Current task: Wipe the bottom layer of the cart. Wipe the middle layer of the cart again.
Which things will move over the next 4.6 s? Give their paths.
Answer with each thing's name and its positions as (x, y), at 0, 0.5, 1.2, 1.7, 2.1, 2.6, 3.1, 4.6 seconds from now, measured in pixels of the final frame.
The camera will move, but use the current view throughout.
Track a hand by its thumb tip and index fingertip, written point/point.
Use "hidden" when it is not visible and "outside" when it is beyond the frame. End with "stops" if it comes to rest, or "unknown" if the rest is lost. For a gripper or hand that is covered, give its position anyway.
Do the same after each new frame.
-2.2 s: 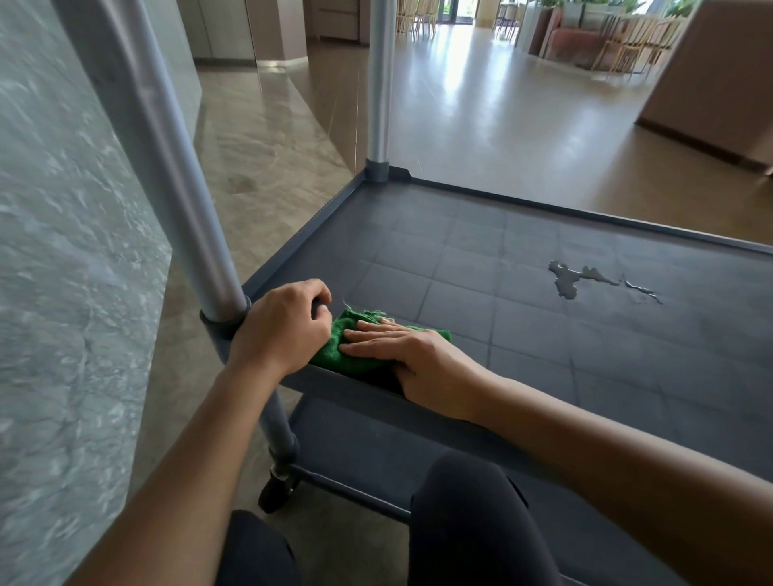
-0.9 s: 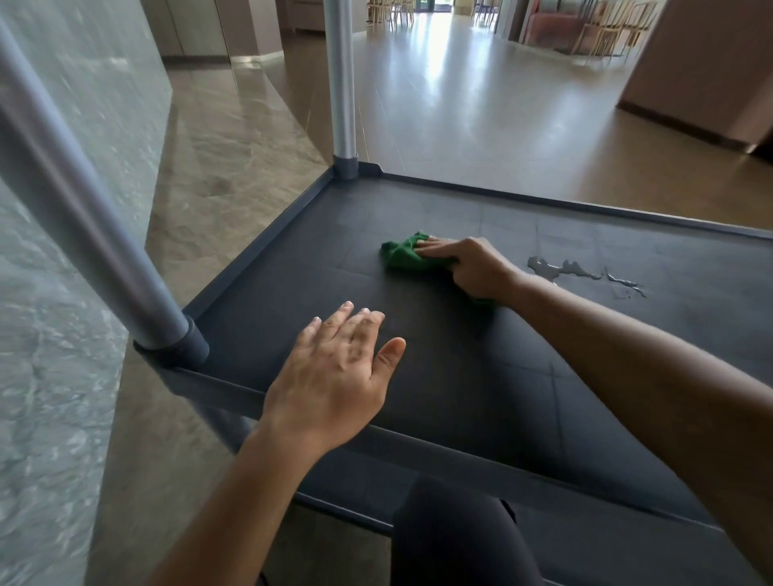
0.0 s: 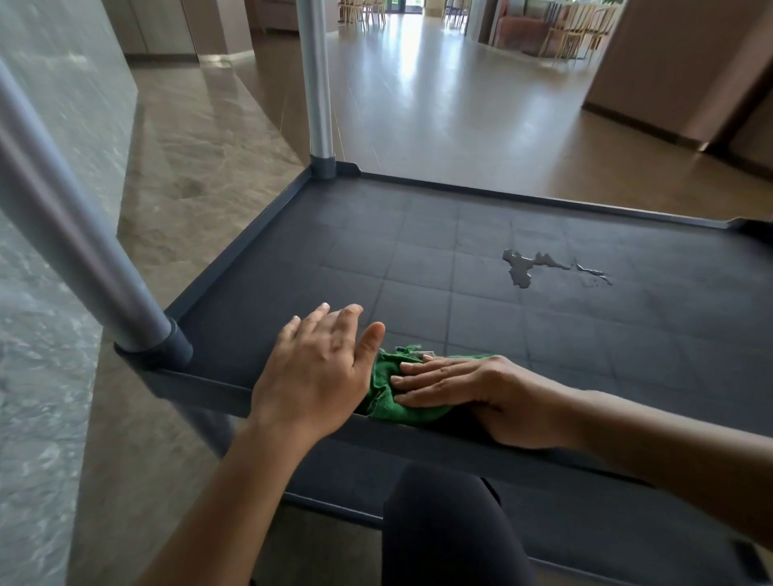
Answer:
green cleaning cloth: (413, 387) (406, 244) (459, 394) (471, 290) (525, 223) (549, 255) (578, 232) hidden
left hand: (378, 330)/(360, 297) (382, 331)/(362, 300) (426, 326)/(395, 304) (472, 352)/(438, 300) (477, 341)/(437, 296) (471, 318)/(441, 297) (476, 289)/(471, 281) unknown
right hand: (450, 394)/(400, 383) (450, 258)/(412, 238) (508, 411)/(460, 395) (533, 301)/(482, 283) (557, 223)/(537, 186) (559, 239)/(539, 234) (581, 210)/(562, 209) unknown

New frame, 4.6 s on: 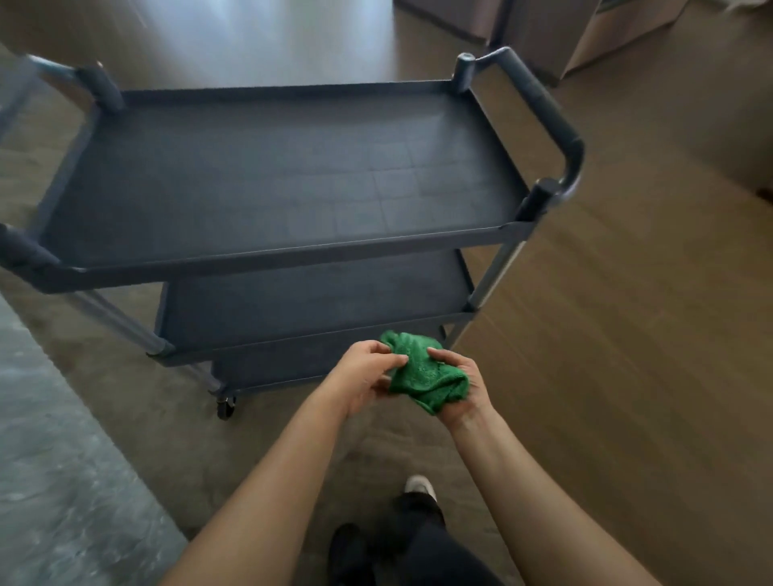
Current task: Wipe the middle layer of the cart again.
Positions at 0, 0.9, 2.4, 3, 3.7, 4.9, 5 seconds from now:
green cleaning cloth: (424, 371) (709, 290) (542, 49) (440, 11) (343, 19) (297, 48) (302, 52)
left hand: (412, 361)/(407, 356) (691, 274)/(682, 266) (529, 44)/(522, 47) (431, 9)/(426, 8) (341, 22)/(333, 31) (330, 51)/(307, 49) (336, 54)/(312, 52)
right hand: (431, 356)/(408, 350) (716, 275)/(685, 270) (542, 37)/(529, 43) (437, 2)/(427, 9) (337, 12)/(340, 12) (288, 45)/(301, 52) (294, 49)/(307, 56)

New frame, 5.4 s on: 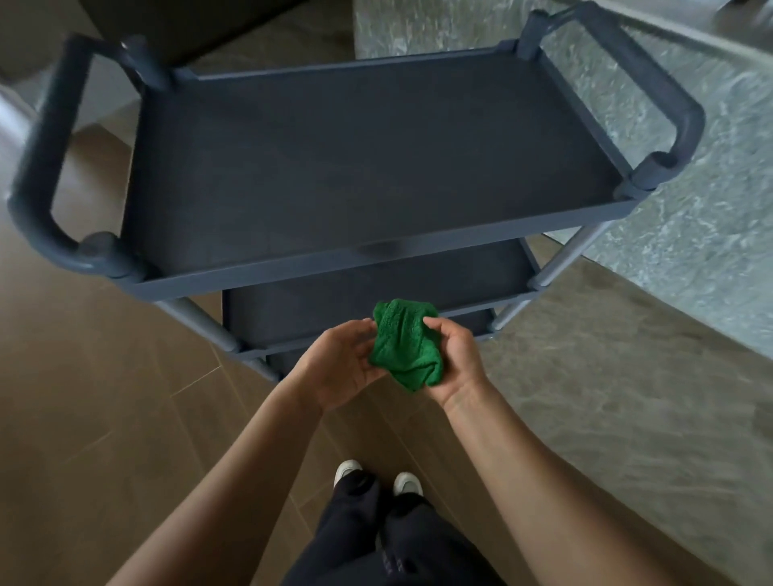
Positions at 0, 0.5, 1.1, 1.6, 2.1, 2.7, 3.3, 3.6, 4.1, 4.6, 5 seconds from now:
green cleaning cloth: (406, 343) (511, 334) (506, 307) (478, 284) (478, 273) (462, 249) (485, 260) (480, 269) (485, 267) (490, 282) (500, 275)
left hand: (380, 324)/(398, 327) (500, 322)/(502, 320) (500, 300)/(502, 298) (476, 280)/(476, 277) (485, 267)/(478, 262) (466, 242)/(467, 232) (468, 269)/(487, 266) (481, 268)/(486, 260) (494, 275)/(495, 252) (513, 274)/(524, 262) (519, 282)/(528, 268)
right hand: (421, 319)/(393, 316) (524, 314)/(499, 314) (513, 294)/(496, 294) (489, 273)/(473, 273) (486, 263)/(471, 259) (496, 254)/(484, 251) (499, 255)/(493, 252) (500, 257)/(495, 251) (515, 273)/(513, 260) (521, 272)/(520, 257) (536, 269)/(562, 264)

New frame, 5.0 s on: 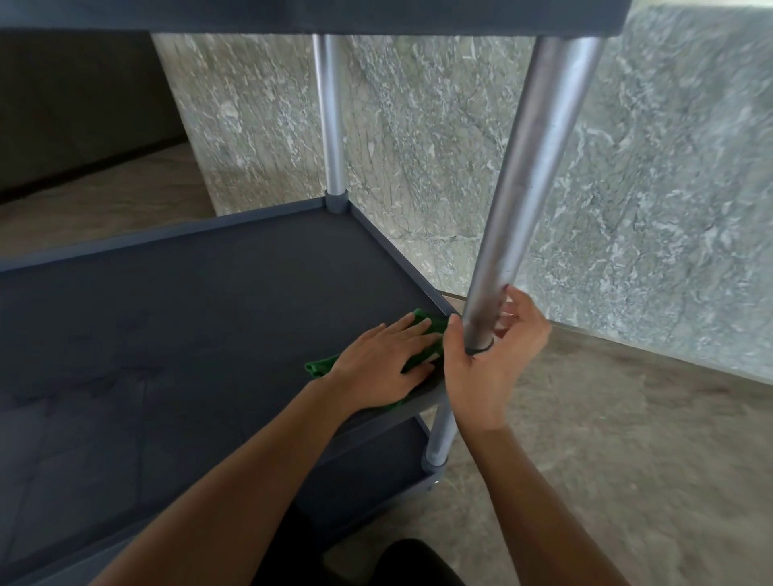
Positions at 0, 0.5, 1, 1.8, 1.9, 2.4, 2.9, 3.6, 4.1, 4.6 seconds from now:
green cleaning cloth: (393, 354) (402, 352) (369, 286) (392, 324) (378, 294) (394, 352) (374, 308) (356, 362) stops
left hand: (434, 359)/(445, 326) (425, 365)/(443, 336) (389, 288)/(387, 262) (404, 321)/(419, 298) (394, 293)/(402, 273) (399, 366)/(423, 336) (381, 308)/(395, 283) (361, 372)/(386, 341) (366, 381)/(388, 344) (369, 389)/(388, 345)
right hand: (453, 316)/(504, 288) (456, 308)/(478, 307) (453, 311)/(476, 306) (451, 316)/(475, 310) (450, 315)/(474, 310) (449, 314)/(475, 308) (450, 319)/(471, 316) (448, 314)/(475, 308) (456, 304)/(478, 299) (456, 298)/(487, 290)

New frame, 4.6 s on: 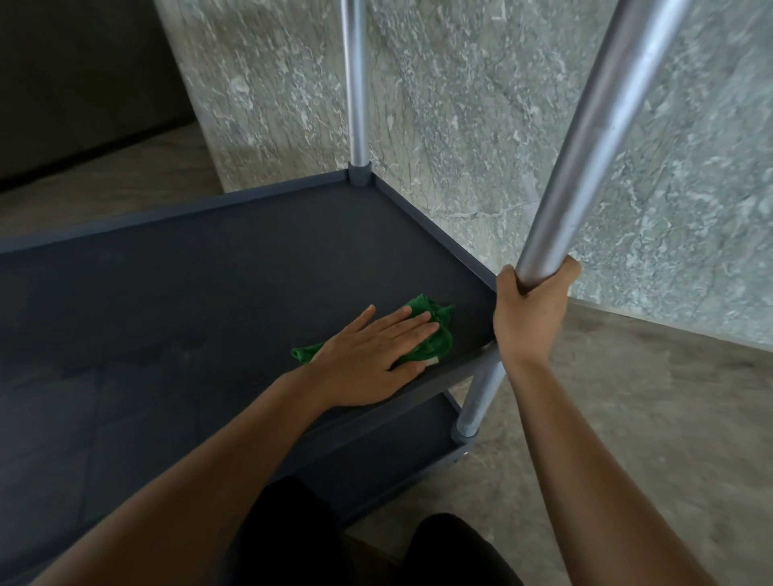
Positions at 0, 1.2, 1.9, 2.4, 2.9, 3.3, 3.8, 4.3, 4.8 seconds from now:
green cleaning cloth: (405, 336) (308, 271) (323, 366) (325, 363) (215, 405) (294, 332) (248, 277) (243, 401) (232, 321)
left hand: (424, 360)/(439, 316) (314, 276)/(319, 250) (336, 387)/(352, 338) (338, 382)/(355, 335) (339, 386)/(352, 334) (289, 353)/(311, 312) (250, 293)/(263, 262) (255, 424)/(285, 378) (218, 323)/(240, 287)
right hand: (512, 266)/(545, 257) (368, 325)/(393, 282) (367, 322)/(382, 293) (367, 321)/(380, 294) (323, 318)/(345, 290) (301, 331)/(343, 287) (296, 337)/(334, 300) (293, 341)/(328, 306) (284, 351)/(318, 310)

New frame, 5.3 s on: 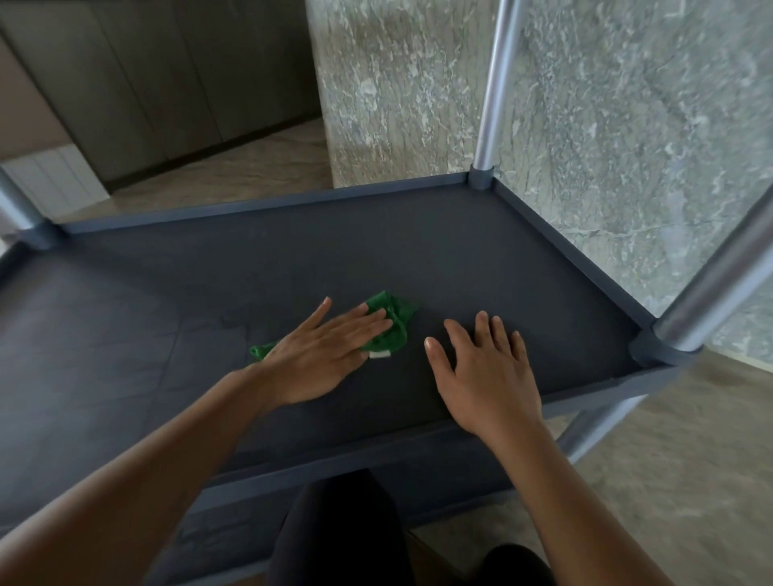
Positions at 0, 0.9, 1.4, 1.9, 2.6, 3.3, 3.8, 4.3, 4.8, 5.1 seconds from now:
green cleaning cloth: (366, 329) (384, 367) (325, 394) (297, 274) (302, 374) (289, 274) (272, 385) (279, 382) (276, 378) (273, 375)
left hand: (365, 344)/(392, 307) (390, 392)/(420, 348) (314, 407)/(355, 372) (287, 284)/(304, 255) (300, 392)/(330, 350) (289, 290)/(304, 263) (276, 401)/(295, 352) (279, 394)/(298, 346) (282, 392)/(296, 345) (287, 397)/(303, 347)
right hand: (432, 341)/(449, 314) (423, 326)/(438, 315) (346, 353)/(374, 312) (334, 362)/(361, 319) (337, 364)/(360, 327) (338, 361)/(357, 327) (341, 360)/(358, 328) (344, 362)/(361, 326) (354, 362)/(362, 333) (334, 362)/(342, 341)

